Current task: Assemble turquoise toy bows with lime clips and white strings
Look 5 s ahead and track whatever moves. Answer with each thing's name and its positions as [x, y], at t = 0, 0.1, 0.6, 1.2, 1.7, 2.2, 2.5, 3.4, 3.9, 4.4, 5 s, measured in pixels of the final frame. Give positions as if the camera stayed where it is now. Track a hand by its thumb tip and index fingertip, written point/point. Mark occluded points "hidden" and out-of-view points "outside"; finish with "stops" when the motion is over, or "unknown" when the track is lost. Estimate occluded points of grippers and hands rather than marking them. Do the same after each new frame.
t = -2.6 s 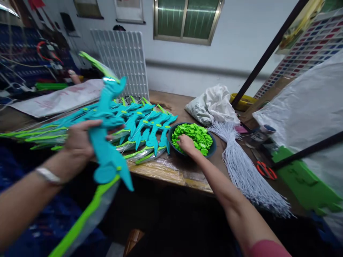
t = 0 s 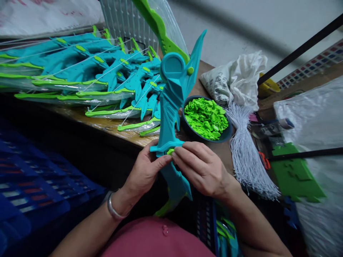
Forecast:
turquoise toy bow with lime tips: [167, 146] [169, 146] [171, 153] [174, 153] [174, 150] [175, 150] [175, 155] [152, 142] [120, 136] [140, 166] [150, 249]
lime plastic clip: [170, 151] [172, 152] [180, 159] [182, 159] [179, 156] [181, 156] [182, 161] [145, 143] hidden hidden hidden
lime plastic clip: hidden hidden hidden hidden hidden hidden hidden hidden hidden [185, 139] [164, 244]
left hand: [173, 155]/[168, 142] [174, 155]/[169, 143] [176, 160]/[169, 146] [180, 161]/[171, 147] [175, 152]/[176, 146] [180, 158]/[174, 147] [179, 164]/[171, 149] [148, 139]/[158, 139] [112, 129]/[145, 121] [117, 171]/[147, 152] outside/[153, 228]
right hand: [179, 165]/[170, 160] [180, 165]/[171, 160] [181, 164]/[177, 146] [181, 164]/[184, 145] [181, 159]/[184, 154] [180, 160]/[188, 150] [184, 168]/[184, 153] [200, 126]/[197, 126] [199, 122]/[197, 122] [191, 137]/[187, 135] outside

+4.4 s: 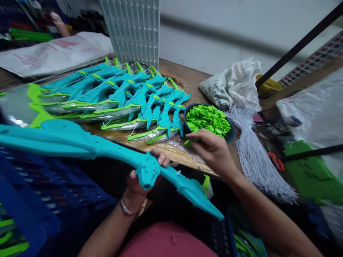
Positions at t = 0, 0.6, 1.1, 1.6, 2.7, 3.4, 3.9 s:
turquoise toy bow with lime tips: [148, 168] [162, 244] [165, 251] [164, 242] [175, 194] [166, 196] [158, 197]
lime plastic clip: [187, 143] [173, 237] [174, 242] [169, 233] hidden [167, 197] [159, 202]
left hand: [130, 172]/[154, 156] outside/[164, 226] outside/[165, 229] outside/[164, 223] [173, 209]/[174, 181] [152, 185]/[170, 184] [160, 195]/[161, 179]
right hand: [192, 140]/[188, 139] [183, 256]/[174, 247] outside outside/[169, 242] [182, 182]/[186, 193] [163, 232]/[172, 207] [243, 169]/[244, 169]

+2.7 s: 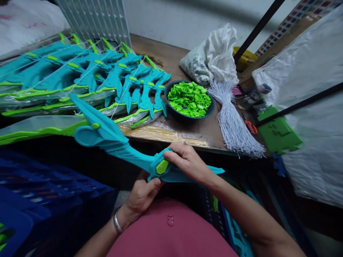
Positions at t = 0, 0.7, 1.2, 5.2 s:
turquoise toy bow with lime tips: [160, 165] [151, 167] [147, 173] hidden
lime plastic clip: hidden [152, 168] [149, 177] hidden
left hand: [160, 177]/[160, 156] [136, 162]/[155, 158] [148, 170]/[150, 159] unknown
right hand: [163, 152]/[169, 162] [150, 195]/[157, 175] [224, 138]/[225, 138] [210, 162]/[207, 163]

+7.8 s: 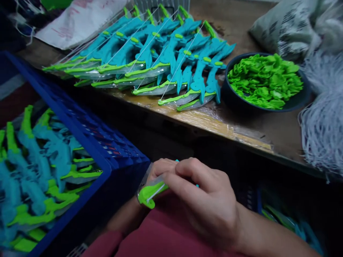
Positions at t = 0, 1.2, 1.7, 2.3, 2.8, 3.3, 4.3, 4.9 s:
turquoise toy bow with lime tips: hidden hidden hidden [203, 199] [214, 196] [206, 191] [202, 195] [205, 191]
white string: [156, 192] [158, 196] [150, 190] [263, 185] [264, 188] [244, 177] [181, 150] [246, 178]
right hand: [172, 182]/[165, 188] [169, 185]/[174, 203] [170, 191]/[160, 188] [195, 148]/[189, 149] [199, 147]/[194, 151] [181, 148]/[185, 151] [185, 150]/[186, 155] [187, 146]/[186, 148]

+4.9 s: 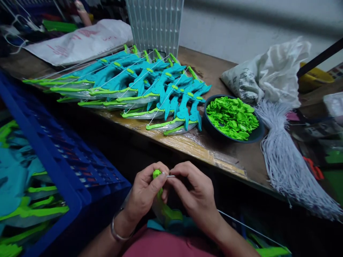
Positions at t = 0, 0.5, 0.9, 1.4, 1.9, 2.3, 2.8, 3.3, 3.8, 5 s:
turquoise toy bow with lime tips: [188, 230] [193, 227] [190, 226] [186, 226] [188, 229] [196, 228] [229, 215] [167, 72] [169, 74] [153, 73]
white string: [224, 213] [238, 221] [228, 213] [222, 209] [220, 208] [232, 211] [184, 122] [161, 79] [159, 79] hidden
left hand: [164, 175]/[167, 179] [168, 174]/[167, 184] [167, 174]/[167, 183] [165, 172]/[163, 184] [166, 172]/[167, 182] [164, 167]/[161, 180] [165, 123]/[167, 134] [80, 68]/[95, 75] [125, 103]/[130, 104] [124, 107]/[121, 104]
right hand: [171, 177]/[170, 180] [176, 179]/[172, 183] [174, 177]/[170, 179] [178, 179]/[175, 182] [169, 181]/[168, 178] [183, 183]/[181, 189] [209, 195]/[204, 195] [199, 187]/[194, 190] [199, 180]/[195, 185] [154, 120]/[149, 113]

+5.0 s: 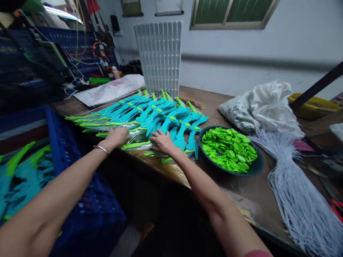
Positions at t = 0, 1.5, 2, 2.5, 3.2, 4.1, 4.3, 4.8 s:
turquoise toy bow with lime tips: hidden outside [49, 154] [137, 183] [143, 182] [154, 193] [154, 198] [155, 206]
lime plastic clip: hidden hidden hidden hidden [177, 183] [153, 202] [154, 206] [152, 217]
left hand: [129, 137]/[127, 135] outside [99, 201]/[96, 168] [135, 237]/[152, 194] [155, 192]/[161, 188] [152, 210]/[159, 188] [155, 210]/[161, 193] [155, 215]/[160, 202]

